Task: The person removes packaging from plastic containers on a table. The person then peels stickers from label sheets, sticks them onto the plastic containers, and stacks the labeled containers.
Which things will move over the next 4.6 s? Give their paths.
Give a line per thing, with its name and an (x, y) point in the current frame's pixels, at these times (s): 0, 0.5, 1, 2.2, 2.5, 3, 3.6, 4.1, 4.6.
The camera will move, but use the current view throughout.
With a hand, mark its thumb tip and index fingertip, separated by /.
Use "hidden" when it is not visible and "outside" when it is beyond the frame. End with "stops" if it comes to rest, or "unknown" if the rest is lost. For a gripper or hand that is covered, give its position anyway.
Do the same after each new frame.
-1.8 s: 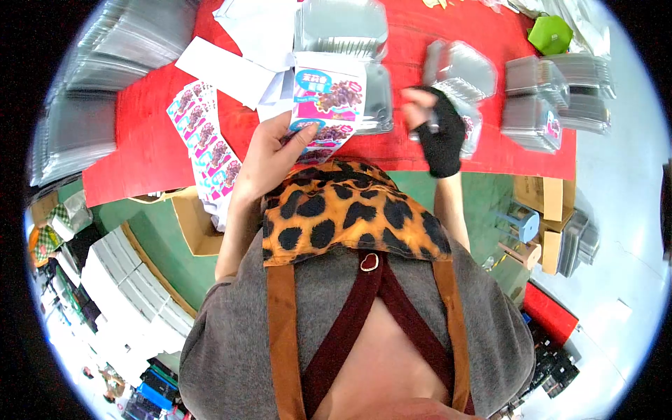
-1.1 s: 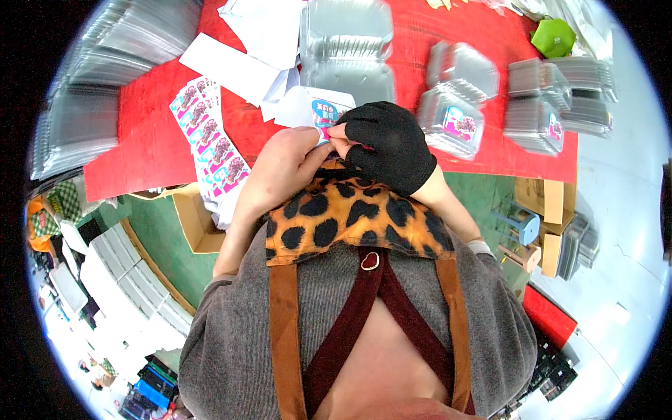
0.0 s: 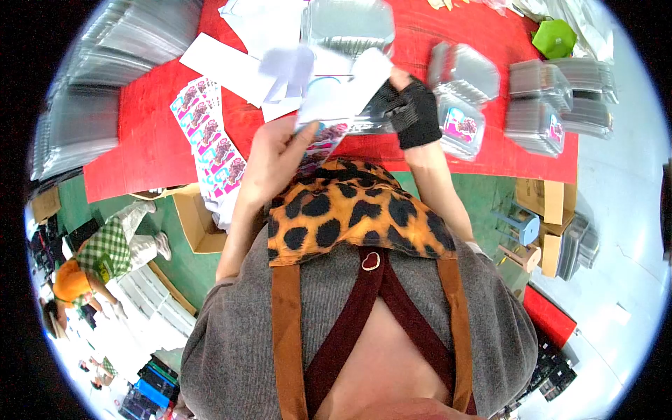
label backing strip: (318, 103) (247, 104) (258, 100) (250, 92) (251, 79) (260, 69) (294, 81) (302, 90) (296, 100)
clear plastic clamshell container: (349, 50) (349, 50) (349, 50) (349, 62) (364, 60) (464, 95) stops
pink and blue grape sticker: (366, 80) (361, 70) (349, 88) (353, 86) (361, 95) (467, 120) (461, 124) stops
pink and blue grape sticker: (329, 134) (258, 114) (266, 113) (239, 89) (236, 76) (255, 61) (295, 75) (328, 120) (370, 80)
pink and blue grape sticker: (315, 160) (264, 152) (272, 149) (271, 116) (272, 97) (276, 92) (304, 109) (337, 146) (294, 137)
left hand: (313, 127)/(308, 133) (230, 108)/(239, 103) (242, 103)/(251, 100) (227, 101)/(231, 99) (236, 99)/(239, 95) (261, 93)/(259, 81) (293, 111)/(297, 101) (330, 144)/(327, 139) (279, 129)/(283, 120)
right hand: (389, 78)/(380, 70) (366, 94)/(368, 86) (338, 119)/(335, 106) (391, 98)/(387, 83) (405, 112)/(406, 82) (500, 134)/(492, 129) (484, 128)/(488, 126) (350, 141)/(343, 114) (383, 92)/(384, 85)

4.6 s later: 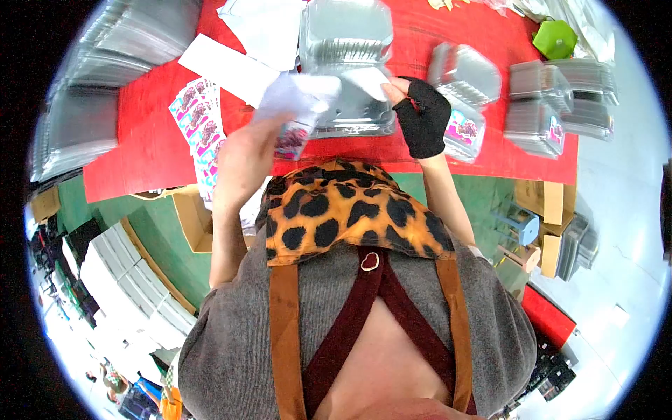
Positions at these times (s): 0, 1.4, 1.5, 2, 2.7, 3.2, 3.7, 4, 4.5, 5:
label backing strip: (294, 103) (255, 91) (255, 92) (253, 93) (254, 87) (251, 83) (253, 69) (278, 56) (272, 68) (258, 88)
clear plastic clamshell container: (348, 61) (348, 61) (348, 61) (348, 61) (346, 60) (415, 55) (459, 96) (450, 98) stops
pink and blue grape sticker: (369, 82) (349, 96) (349, 96) (349, 96) (349, 82) (384, 87) (465, 132) (456, 129) stops
pink and blue grape sticker: (292, 141) (258, 108) (259, 108) (258, 110) (262, 104) (259, 97) (263, 72) (300, 74) (330, 88) (314, 100)
left hand: (277, 133)/(280, 123) (238, 103)/(251, 113) (238, 103)/(251, 113) (238, 105)/(250, 117) (237, 99)/(251, 113) (235, 97)/(251, 111) (253, 93)/(263, 96) (281, 93)/(290, 102) (319, 116)/(328, 116) (318, 121)/(318, 115)
right hand: (381, 94)/(382, 88) (402, 116)/(400, 110) (402, 116)/(401, 110) (401, 114)/(399, 108) (395, 89)/(376, 86) (421, 108)/(428, 81) (498, 138)/(489, 126) (492, 132)/(503, 131) (335, 119)/(330, 102) (334, 121)/(330, 109)

